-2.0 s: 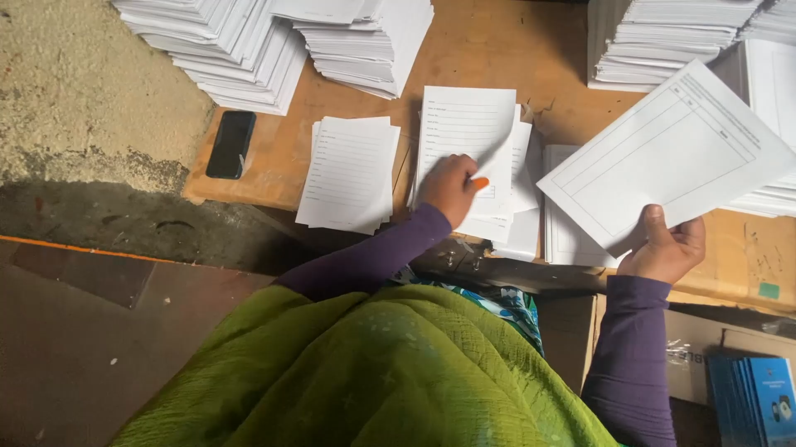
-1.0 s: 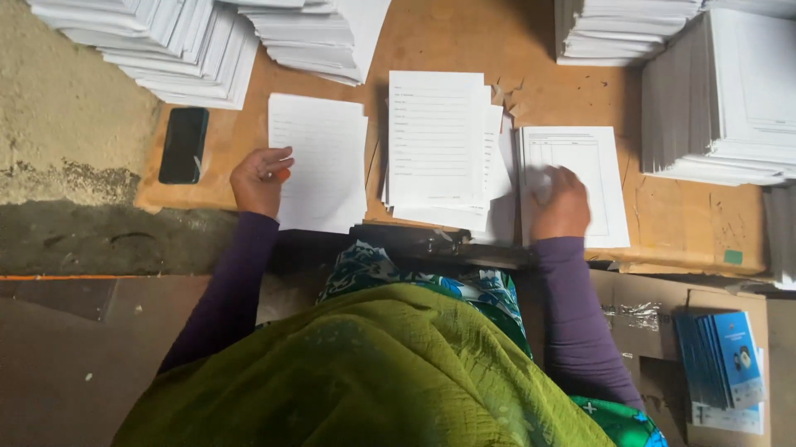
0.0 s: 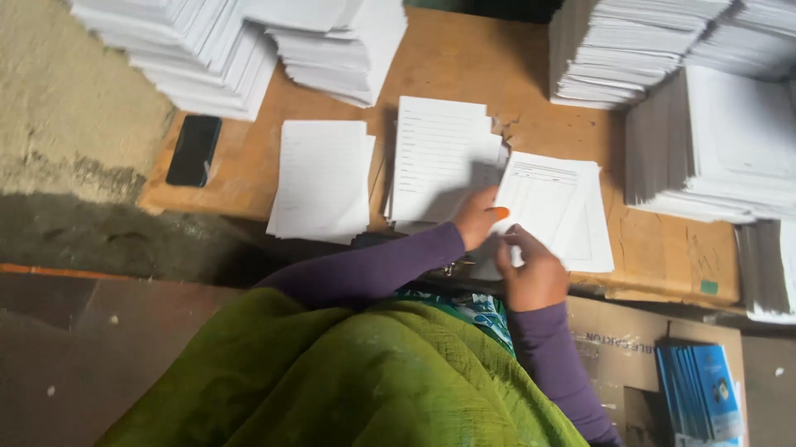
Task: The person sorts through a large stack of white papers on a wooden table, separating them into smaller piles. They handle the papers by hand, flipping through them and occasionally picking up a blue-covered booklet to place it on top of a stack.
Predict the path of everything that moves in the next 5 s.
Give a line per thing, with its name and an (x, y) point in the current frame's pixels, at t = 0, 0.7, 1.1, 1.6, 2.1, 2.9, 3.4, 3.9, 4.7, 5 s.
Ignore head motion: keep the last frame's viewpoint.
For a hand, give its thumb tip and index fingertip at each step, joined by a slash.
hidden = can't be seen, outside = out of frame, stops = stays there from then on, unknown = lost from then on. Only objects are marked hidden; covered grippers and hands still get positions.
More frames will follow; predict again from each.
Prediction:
bundle of white table forms: (537, 207) (526, 225) (556, 207) (634, 177) (619, 164) hidden hidden hidden hidden hidden
folded lined booklet section: (440, 159) (440, 159) (440, 159) (440, 159) (441, 159) (403, 159) (333, 174) (326, 171) stops
bundle of white table forms: (587, 223) (587, 223) (587, 223) (587, 223) (587, 223) (587, 223) (587, 223) (496, 187) hidden hidden
left hand: (514, 210)/(520, 189) (453, 198)/(485, 206) (476, 206)/(487, 177) (473, 208)/(450, 192) (460, 191)/(448, 191) (363, 177)/(362, 155) (308, 186)/(319, 170) (516, 200)/(517, 178) (437, 185)/(474, 194) (440, 188)/(476, 197)
right hand: (501, 247)/(506, 243) (546, 218)/(542, 203) (550, 214)/(568, 202) (609, 217)/(621, 225) (592, 212)/(603, 215) (426, 186)/(429, 164) (522, 232)/(544, 214) (517, 216)/(535, 196) (549, 208)/(519, 196) (553, 220)/(519, 200)

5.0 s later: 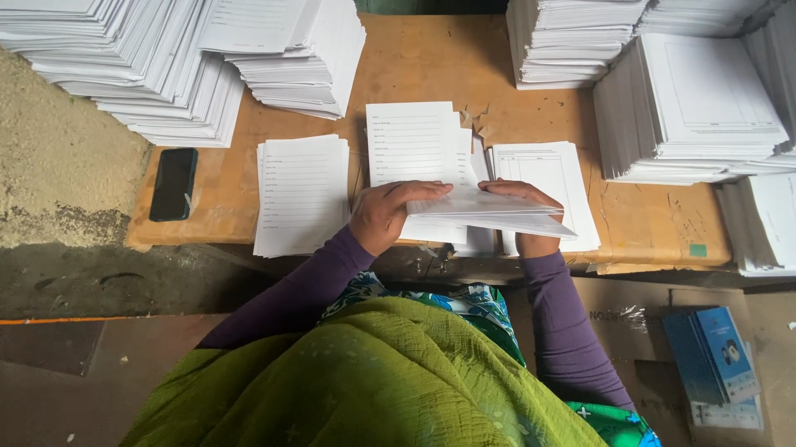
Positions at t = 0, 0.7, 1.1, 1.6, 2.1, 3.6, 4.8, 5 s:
bundle of white table forms: hidden (553, 144) (554, 137) (490, 136) hidden hidden hidden hidden
folded lined booklet section: (412, 153) (412, 153) (408, 158) (375, 146) (368, 162) (294, 191) stops
bundle of white table forms: (541, 178) (541, 178) (541, 178) (541, 178) (541, 178) (473, 207) (584, 141) (580, 134)
folded lined booklet section: hidden hidden hidden hidden (408, 143) (408, 143) (408, 143) (390, 156)
left hand: (408, 188)/(442, 193) (459, 206)/(426, 187) (449, 198)/(428, 188) (332, 166)/(344, 158) (329, 181)/(328, 167) (422, 192)/(441, 189) (458, 209)/(424, 187) (442, 198)/(427, 192)
right hand: (525, 205)/(493, 189) (583, 190)/(592, 201) (576, 192)/(585, 200) (504, 172)/(527, 151) (420, 188)/(418, 175) (493, 199)/(484, 190) (574, 192)/(586, 202) (572, 192)/(582, 197)

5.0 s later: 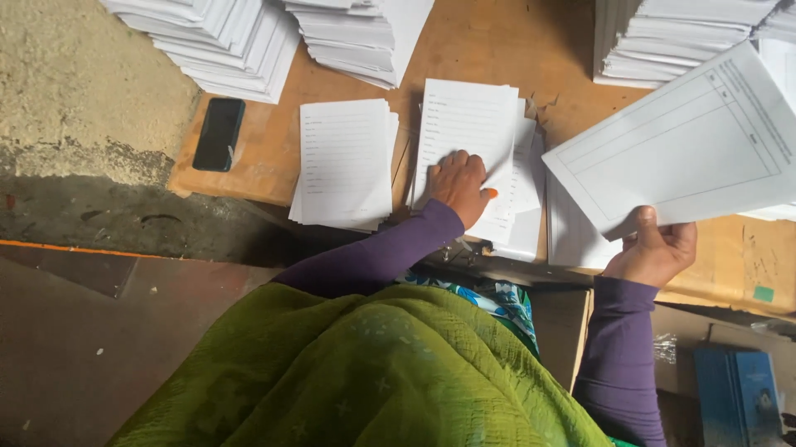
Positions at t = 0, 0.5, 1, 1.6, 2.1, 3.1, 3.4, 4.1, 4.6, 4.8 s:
bundle of white table forms: (678, 147) (522, 145) hidden hidden hidden hidden hidden hidden hidden hidden
folded lined booklet section: (468, 145) (439, 122) (406, 149) (353, 161) stops
bundle of white table forms: (576, 232) (576, 232) (576, 232) (595, 190) (589, 182) (657, 221) (675, 152) (673, 153) (580, 150) (510, 136)
folded lined booklet section: hidden hidden (471, 145) (471, 145) (471, 145) (471, 145) (471, 145) (465, 148) (444, 131) (452, 128)
left hand: (492, 191)/(478, 182) (388, 130)/(398, 122) (362, 162)/(358, 134) (416, 165)/(424, 156) (511, 190)/(520, 158) (497, 225)/(516, 178) (509, 206)/(472, 181) (502, 200)/(476, 185) (395, 142)/(408, 124) (395, 145)/(413, 136)
right hand: (642, 208)/(655, 216) (528, 174)/(550, 156) (488, 185)/(495, 165) (586, 220)/(601, 212) (596, 212)/(620, 216) (583, 207)/(586, 200) (628, 202)/(640, 212) (625, 210)/(657, 198) (568, 178)/(598, 162) (498, 169)/(516, 150)

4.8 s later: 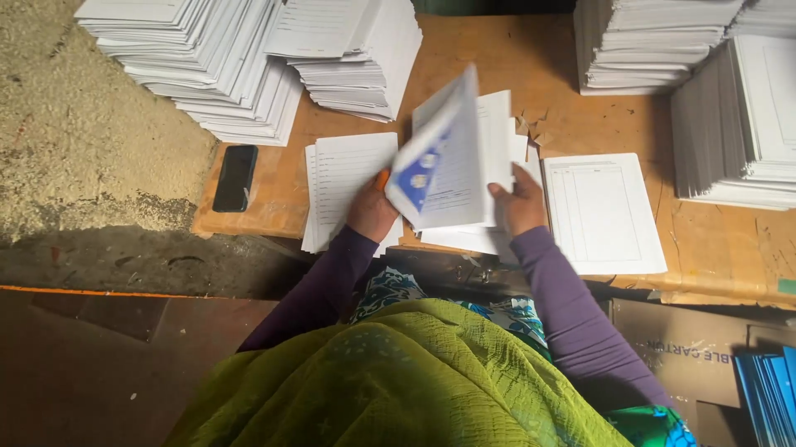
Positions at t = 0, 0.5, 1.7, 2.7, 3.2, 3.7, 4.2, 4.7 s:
folded lined booklet section: (439, 151) (352, 178) (347, 188) stops
bundle of white table forms: (602, 212) (602, 212) (576, 204) (555, 241) (666, 172) (659, 162) (491, 156) hidden
folded lined booklet section: hidden (458, 168) (458, 168) (458, 168) (458, 168) (467, 168) (437, 158) (393, 173)
left hand: (391, 173)/(406, 163) (329, 184)/(328, 160) (556, 216)/(551, 202) (454, 226)/(495, 215) (506, 218)/(470, 200) (483, 195)/(471, 198) (394, 159)/(412, 153) (365, 180)/(362, 157)
right hand: (494, 186)/(510, 166) (535, 217)/(551, 192) (552, 239)/(574, 219) (593, 246)/(552, 214) (648, 212)/(654, 228) (642, 219)/(656, 219) (496, 184)/(510, 164) (511, 199)/(523, 183)

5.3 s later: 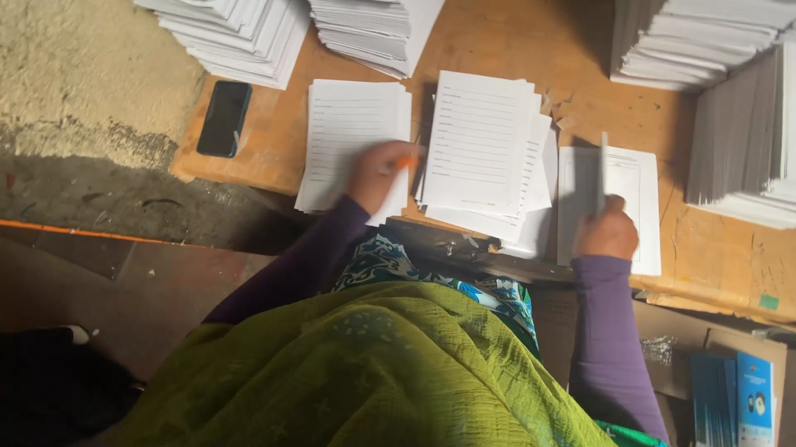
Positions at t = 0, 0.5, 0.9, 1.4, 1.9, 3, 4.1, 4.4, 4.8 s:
bundle of white table forms: (604, 186) (547, 201) hidden (777, 288) (683, 222) (746, 258) hidden hidden hidden
folded lined booklet section: (473, 140) (473, 140) (473, 140) (473, 140) (473, 140) (505, 125) (455, 149) (363, 149) (364, 152)
left hand: (408, 158)/(420, 147) (501, 195)/(501, 163) (490, 212)/(512, 218) (489, 204)/(523, 193) (525, 209)/(490, 173) (495, 172)/(483, 168) (411, 164)/(409, 143) (334, 157)/(342, 140) (411, 165)/(421, 159)
right hand: (591, 222)/(609, 204) (579, 218)/(613, 204) (571, 229)/(550, 196) (615, 251)/(567, 212) (635, 224)/(651, 215) (644, 269)/(612, 232) (486, 186)/(486, 165) (557, 226)/(584, 204) (555, 237)/(591, 204)

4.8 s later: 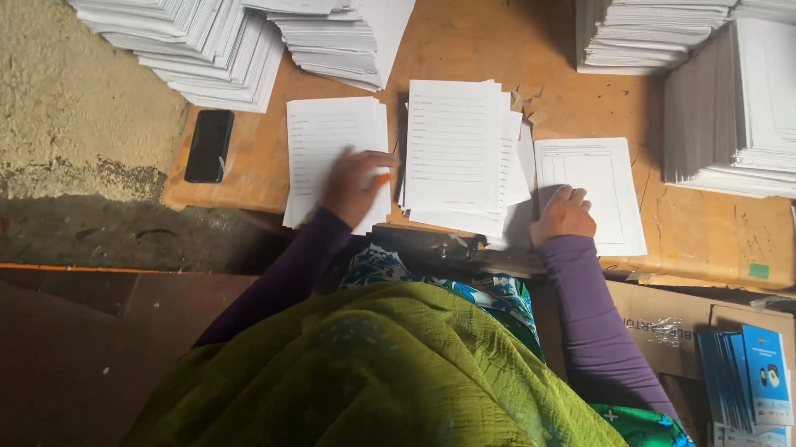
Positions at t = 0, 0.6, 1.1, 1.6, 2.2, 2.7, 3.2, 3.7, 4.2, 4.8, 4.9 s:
bundle of white table forms: (590, 196) (593, 200) (631, 193) (603, 253) (603, 194) (675, 175) (591, 144) hidden hidden hidden hidden
folded lined booklet section: (451, 147) (451, 147) (451, 147) (451, 147) (451, 147) (451, 148) (409, 125) (429, 154) (344, 169) (328, 164) (316, 161)
left hand: (388, 172)/(396, 164) (547, 221)/(546, 196) (553, 204)/(563, 189) (467, 216)/(487, 204) (475, 206)/(480, 179) (495, 197)/(471, 182) (370, 138)/(397, 122) (387, 159)/(374, 140) (311, 173)/(272, 159) (316, 168)/(290, 154) (297, 170)/(274, 154)
right hand: (539, 228)/(570, 192) (566, 223)/(587, 194) (623, 227)/(677, 216) (587, 237)/(551, 209) (583, 219)/(603, 205) (646, 220)/(666, 217) (577, 181)/(594, 159) (461, 177)/(473, 150) (368, 218)/(375, 182) (355, 213)/(361, 175) (357, 201)/(353, 202)

